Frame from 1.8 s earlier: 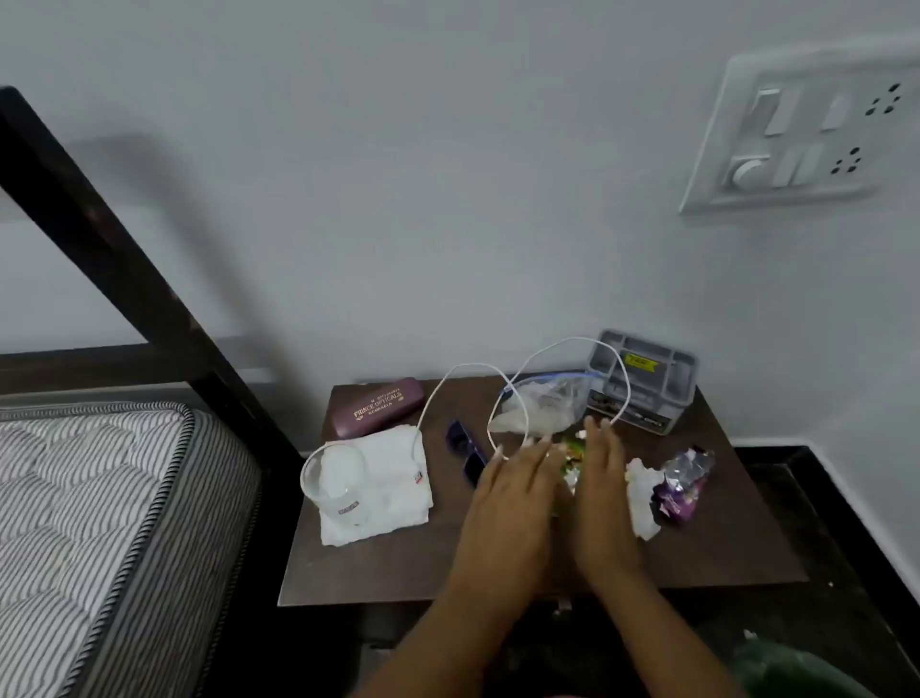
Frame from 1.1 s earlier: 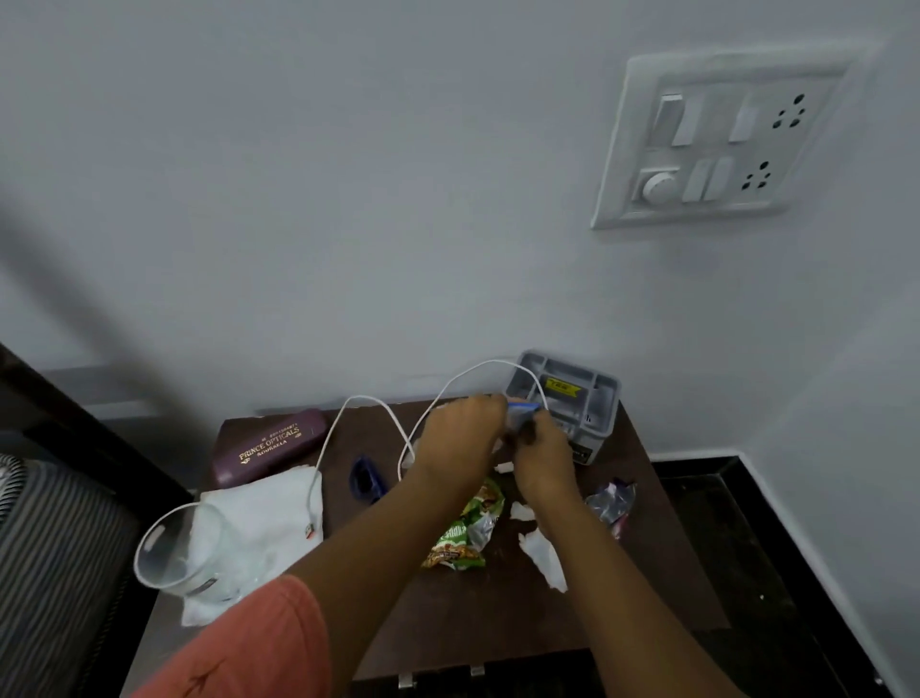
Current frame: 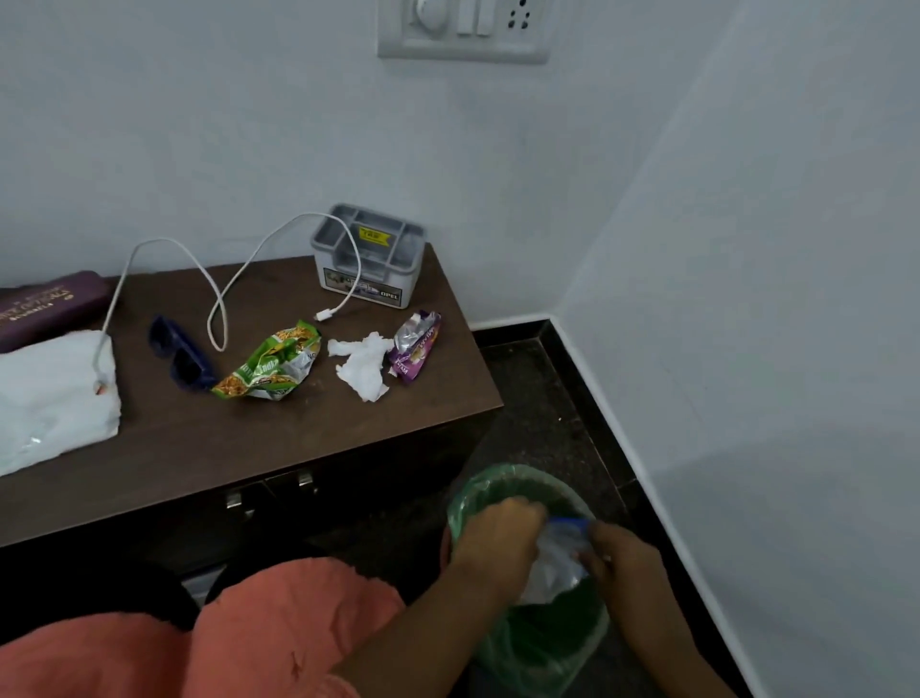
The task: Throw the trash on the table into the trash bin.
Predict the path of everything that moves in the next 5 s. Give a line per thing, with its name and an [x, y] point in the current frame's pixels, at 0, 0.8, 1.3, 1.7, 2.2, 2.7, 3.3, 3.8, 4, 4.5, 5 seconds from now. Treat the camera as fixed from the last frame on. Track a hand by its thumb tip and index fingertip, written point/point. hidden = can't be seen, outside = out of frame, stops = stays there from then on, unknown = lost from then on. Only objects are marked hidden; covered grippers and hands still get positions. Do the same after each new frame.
clear plastic zip bag with blue seal: [556, 561] hidden hidden [516, 572] [516, 572] [516, 572] [516, 572] [516, 572] [516, 572] hidden hidden
purple snack wrapper: [414, 345] [422, 348] [435, 337] [491, 376] [547, 565] hidden hidden hidden hidden hidden hidden
crumpled white tissue: [364, 364] [364, 364] [364, 364] [364, 364] [364, 364] [364, 364] [366, 363] [373, 381] [418, 419] [539, 561] [513, 594]
left hand: [536, 542]/[539, 522] [432, 327]/[413, 288] [439, 323]/[438, 302] [493, 347]/[493, 333] [547, 536]/[547, 514] [512, 520]/[507, 481] [359, 385]/[344, 336] [368, 382]/[373, 368] [405, 422]/[416, 408] [529, 554]/[537, 533] [505, 521]/[515, 486]
right hand: [577, 553]/[565, 535] [437, 372]/[446, 354] [443, 347]/[443, 328] [510, 377]/[512, 352] [564, 568]/[564, 549] [529, 545]/[531, 521] [372, 387]/[390, 327] [382, 382]/[367, 368] [422, 422]/[414, 403] [539, 572]/[524, 552] [523, 552]/[507, 527]

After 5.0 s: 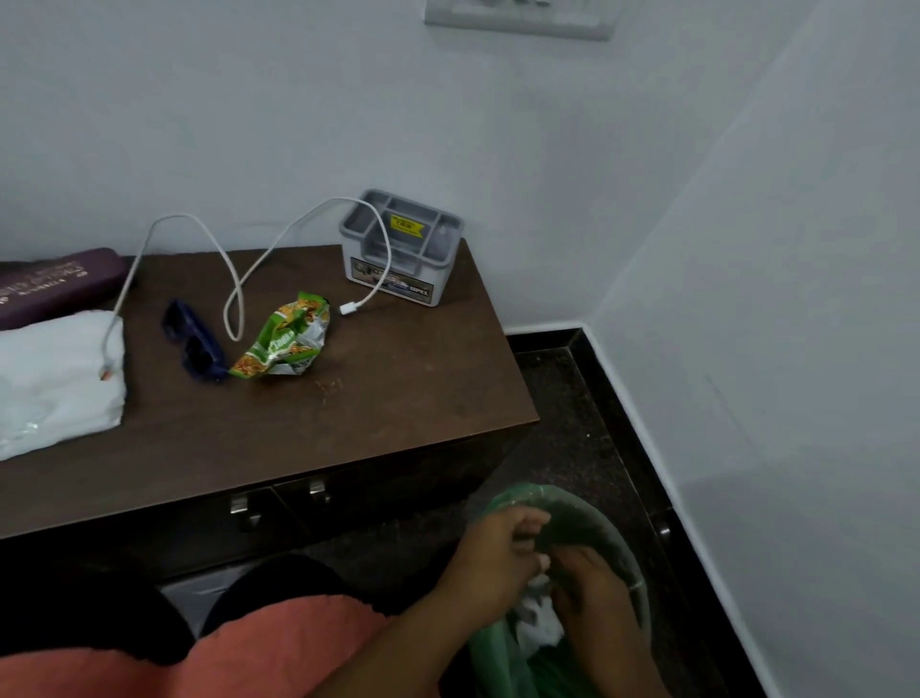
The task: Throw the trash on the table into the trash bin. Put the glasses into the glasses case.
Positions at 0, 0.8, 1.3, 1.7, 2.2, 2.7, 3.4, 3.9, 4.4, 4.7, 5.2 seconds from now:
green snack wrapper: [286, 338] [281, 327] [302, 364] [474, 460] [589, 592] [564, 607] [518, 590] hidden hidden hidden hidden
blue sunglasses: [194, 341] [194, 341] [194, 341] [194, 341] [194, 341] [194, 341] [194, 341] [194, 341] [211, 372] [333, 380] [365, 340]
left hand: [538, 554]/[550, 514] [278, 364]/[298, 361] [294, 388]/[307, 386] [461, 479]/[474, 482] [578, 601]/[574, 605] [544, 586]/[529, 595] [261, 431]/[276, 411] [170, 418]/[153, 378] [216, 413]/[230, 374] [349, 416]/[356, 375] [317, 348]/[322, 312]
right hand: [556, 590]/[538, 558] [273, 323]/[313, 313] [313, 383]/[321, 347] [477, 490]/[471, 464] [585, 626]/[590, 602] [584, 636]/[590, 609] [459, 469]/[457, 456] [201, 386]/[220, 337] [245, 396]/[209, 357] [371, 383]/[330, 355] [392, 321]/[365, 290]

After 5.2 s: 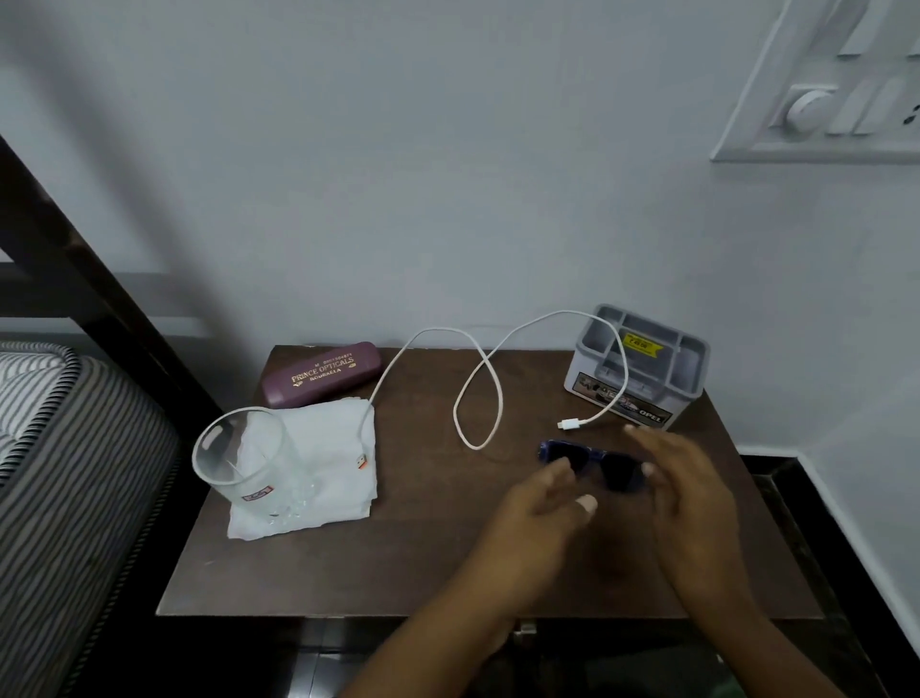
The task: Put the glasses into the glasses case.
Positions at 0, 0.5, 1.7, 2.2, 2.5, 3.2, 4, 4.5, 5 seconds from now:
maroon glasses case: [321, 374] [321, 374] [454, 381] [489, 517] [488, 516] [479, 520] [485, 527] [485, 517] [482, 512]
left hand: [595, 497]/[591, 451] [215, 345]/[224, 340] [404, 424]/[368, 353] [446, 559]/[423, 499] [450, 564]/[427, 483] [458, 564]/[433, 498] [443, 569]/[428, 497] [442, 577]/[422, 475] [442, 575]/[417, 473]
right hand: [650, 463]/[624, 425] [389, 345]/[387, 318] [481, 425]/[481, 352] [530, 551]/[531, 481] [514, 547]/[530, 464] [496, 552]/[483, 494] [543, 564]/[531, 498] [557, 479]/[537, 499] [549, 471]/[552, 449]

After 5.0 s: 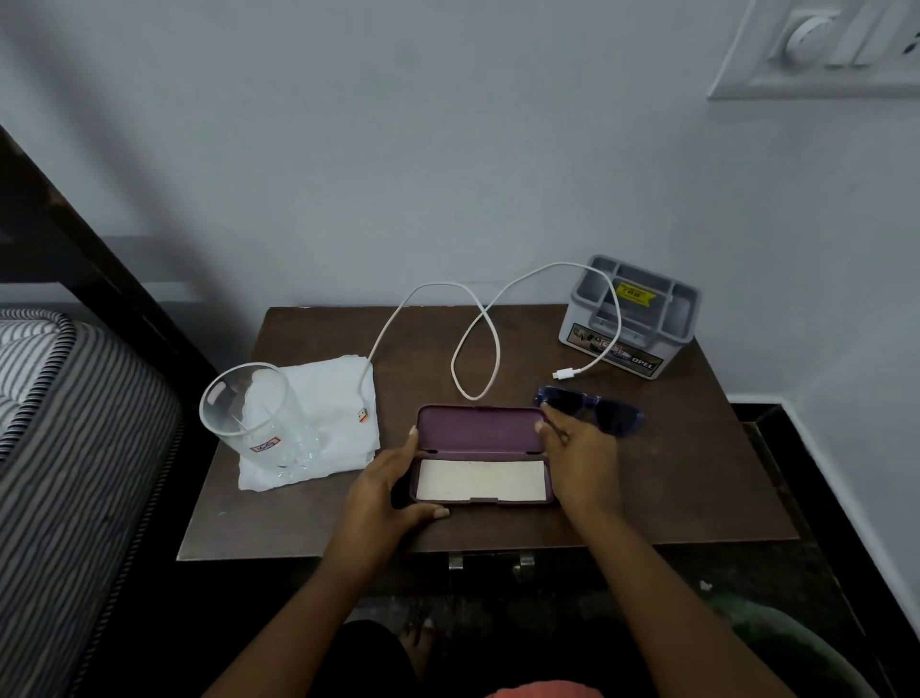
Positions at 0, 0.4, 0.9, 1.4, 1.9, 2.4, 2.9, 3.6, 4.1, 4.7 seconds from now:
blue sunglasses: [589, 409] [589, 409] [589, 409] [589, 409] [584, 412] [585, 421] [594, 418] [540, 424] [484, 476] [487, 466]
left hand: [446, 515]/[418, 424] [441, 515]/[402, 413] [450, 501]/[422, 418] [516, 424]/[511, 381] [568, 354]/[539, 391] [579, 359]/[556, 379] [574, 379]/[543, 403] [480, 434]/[495, 385] [435, 486]/[447, 451] [455, 490]/[417, 406]
right hand: [545, 418]/[548, 397] [567, 454]/[571, 429] [653, 473]/[654, 454] [673, 440]/[677, 428] [648, 425]/[657, 411] [646, 432]/[657, 401] [641, 436]/[636, 401] [601, 426]/[600, 409] [535, 461]/[530, 454] [547, 444]/[553, 415]

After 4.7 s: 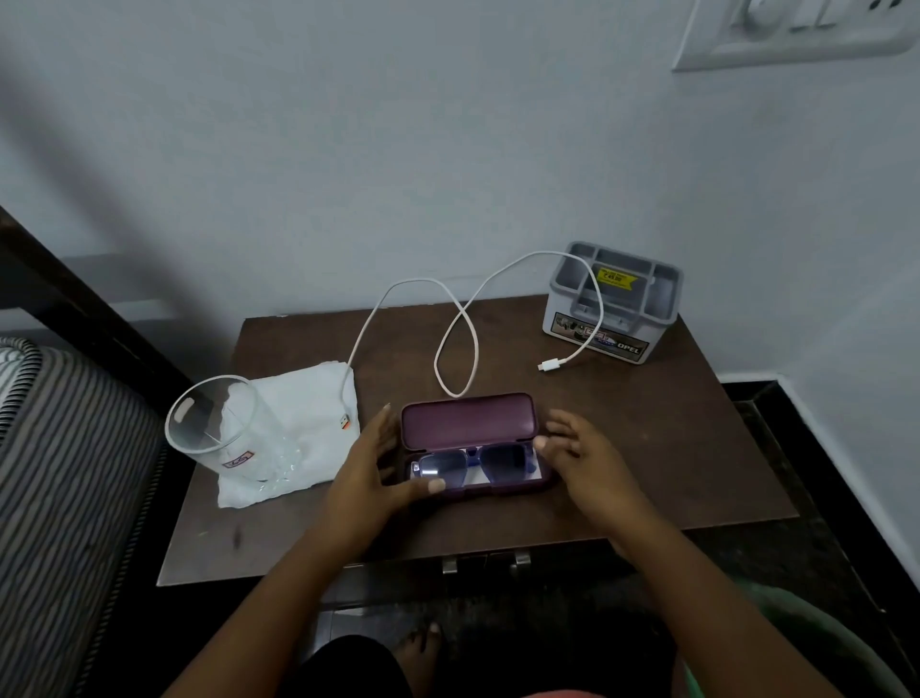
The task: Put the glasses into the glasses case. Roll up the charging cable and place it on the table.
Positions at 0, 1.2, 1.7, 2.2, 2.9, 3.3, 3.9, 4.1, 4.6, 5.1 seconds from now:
maroon glasses case: [471, 446] [483, 488] [489, 491] [490, 478] [285, 293] [299, 325] stops
white charging cable: [461, 311] [461, 311] [461, 311] [461, 311] [461, 311] [461, 311] [461, 311] [461, 311] [461, 311] [503, 310]
left hand: [441, 492]/[399, 409] [449, 520]/[410, 424] [435, 487]/[419, 457] [428, 468]/[417, 436] [242, 325]/[238, 291] [265, 352]/[251, 320] [206, 335]/[178, 311] [110, 348]/[97, 326] [446, 379]/[441, 353] [458, 354]/[462, 329]
right hand: [534, 438]/[539, 408] [536, 469]/[542, 446] [546, 486]/[555, 468] [550, 476]/[558, 456] [323, 303]/[339, 258] [339, 325]/[348, 298] [384, 352]/[369, 310] [468, 416]/[460, 387] [512, 417]/[522, 371] [555, 375]/[543, 363]

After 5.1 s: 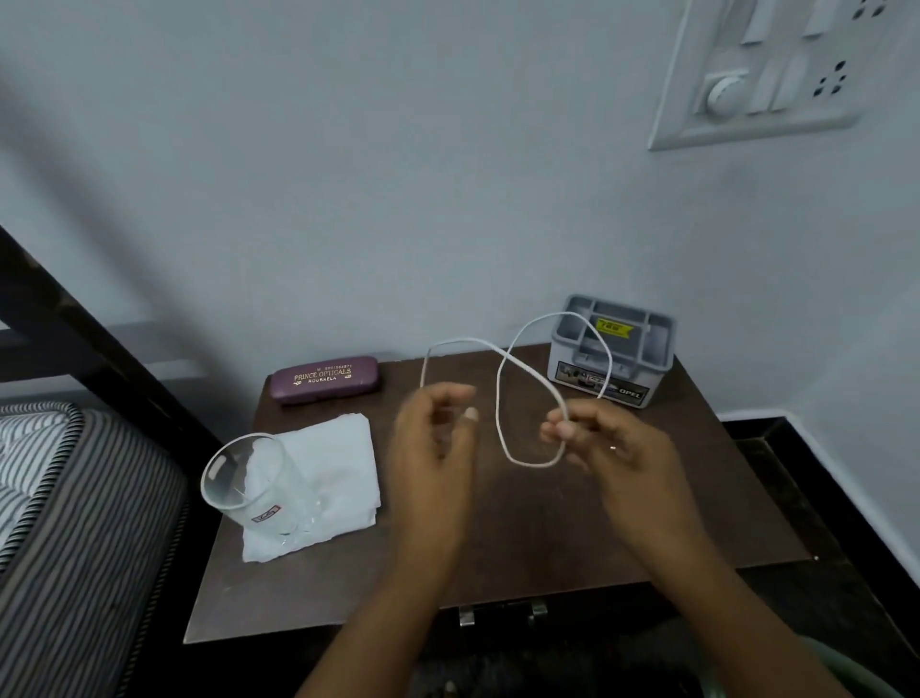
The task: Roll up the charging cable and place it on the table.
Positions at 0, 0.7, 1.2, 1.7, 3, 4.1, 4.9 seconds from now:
white charging cable: [509, 367] [595, 415] [528, 507] [506, 533] [519, 534] [525, 565] [502, 570]
left hand: [470, 410]/[472, 387] [515, 563]/[555, 562] [450, 581]/[459, 557] [448, 586]/[461, 568] [470, 576]/[439, 528] [491, 491]/[516, 496] [529, 562]/[575, 536]
right hand: [559, 426]/[547, 416] [744, 379]/[738, 358] [563, 592]/[571, 564] [549, 602]/[554, 611] [485, 641]/[497, 616] [568, 601]/[560, 569] [536, 608]/[550, 541]

